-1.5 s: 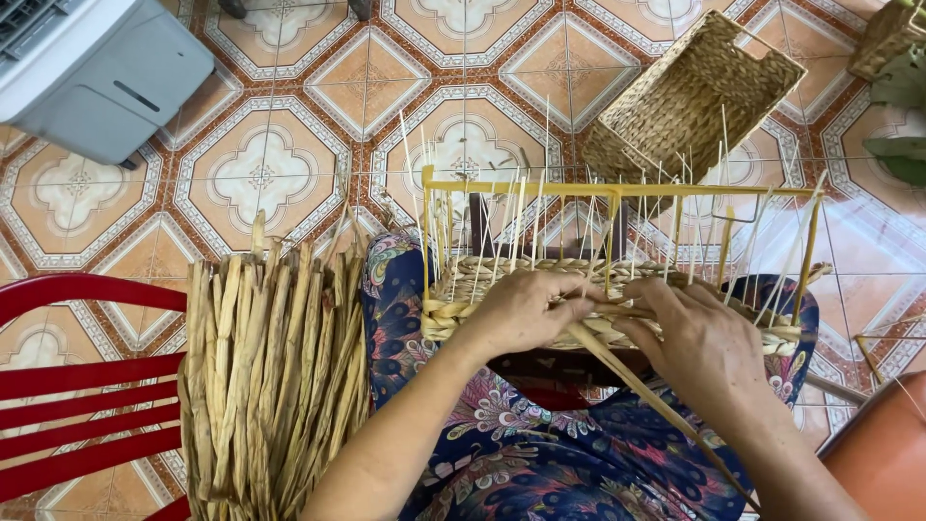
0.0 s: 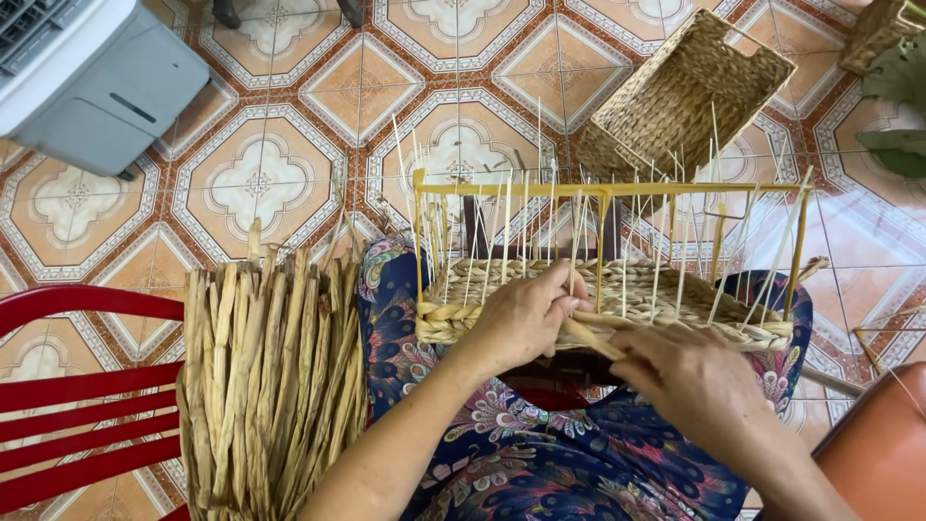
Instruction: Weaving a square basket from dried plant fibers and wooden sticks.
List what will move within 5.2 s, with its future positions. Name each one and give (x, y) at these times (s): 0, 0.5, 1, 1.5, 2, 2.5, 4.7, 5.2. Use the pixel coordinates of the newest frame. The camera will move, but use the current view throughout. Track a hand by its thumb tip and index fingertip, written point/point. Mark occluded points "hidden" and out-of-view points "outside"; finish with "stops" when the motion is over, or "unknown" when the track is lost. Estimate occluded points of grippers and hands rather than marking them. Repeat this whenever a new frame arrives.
partly woven basket with yellow frame: (608, 268) (608, 267) (606, 268) (602, 269) (601, 268) (610, 273) (588, 278) (592, 274)
long dried fiber strand: (596, 342) (579, 242) (590, 181) (650, 264) (696, 356) stops
short dried fiber strand: (615, 320) (620, 320) (624, 320) (628, 320) (644, 372) (639, 305) (668, 332) (668, 332)
flat dried fiber stalk: hidden hidden hidden hidden hidden hidden (289, 298) (629, 384)
left hand: (577, 296)/(577, 295) (587, 310)/(569, 296) (574, 299)/(580, 304) (558, 282)/(567, 266) (600, 355)/(619, 319) (610, 316)/(611, 310) (290, 328)/(288, 319) (632, 403)/(625, 350)
right hand: (615, 369)/(621, 341) (607, 295)/(590, 275) (620, 278)/(610, 247) (687, 322)/(673, 298) (686, 402)/(691, 387) (695, 266)/(656, 266) (760, 348)/(744, 340) (723, 391)/(707, 380)

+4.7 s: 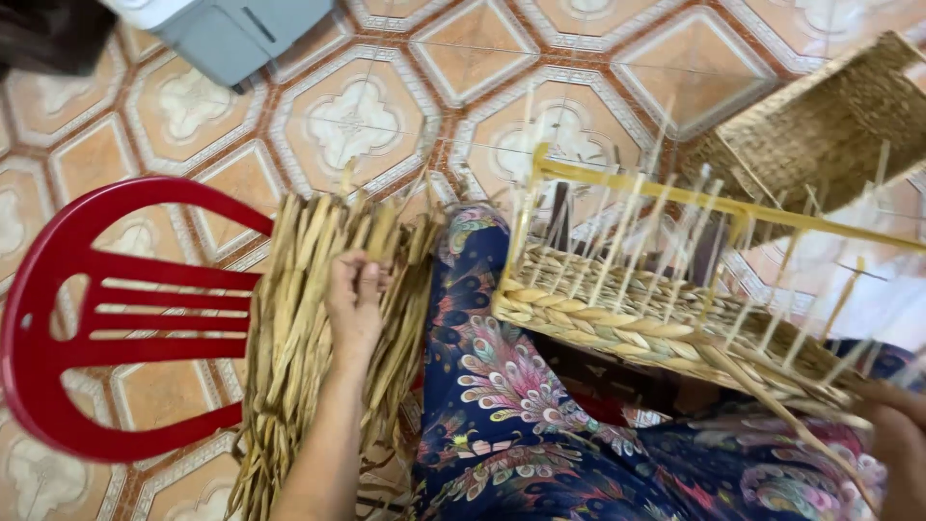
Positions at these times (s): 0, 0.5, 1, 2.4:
partly woven basket with yellow frame: (694, 289) (744, 286) (719, 283) (733, 281)
long dried fiber strand: (781, 412) (781, 412) (799, 413) (787, 374)
flat dried fiber stalk: (379, 239) (743, 413) hidden outside
left hand: (374, 268)/(375, 259) (759, 434)/(768, 377) (714, 333)/(712, 307) (739, 343)/(741, 343)
right hand: (885, 412)/(866, 398) (848, 448)/(827, 430) outside (825, 380)/(836, 357)

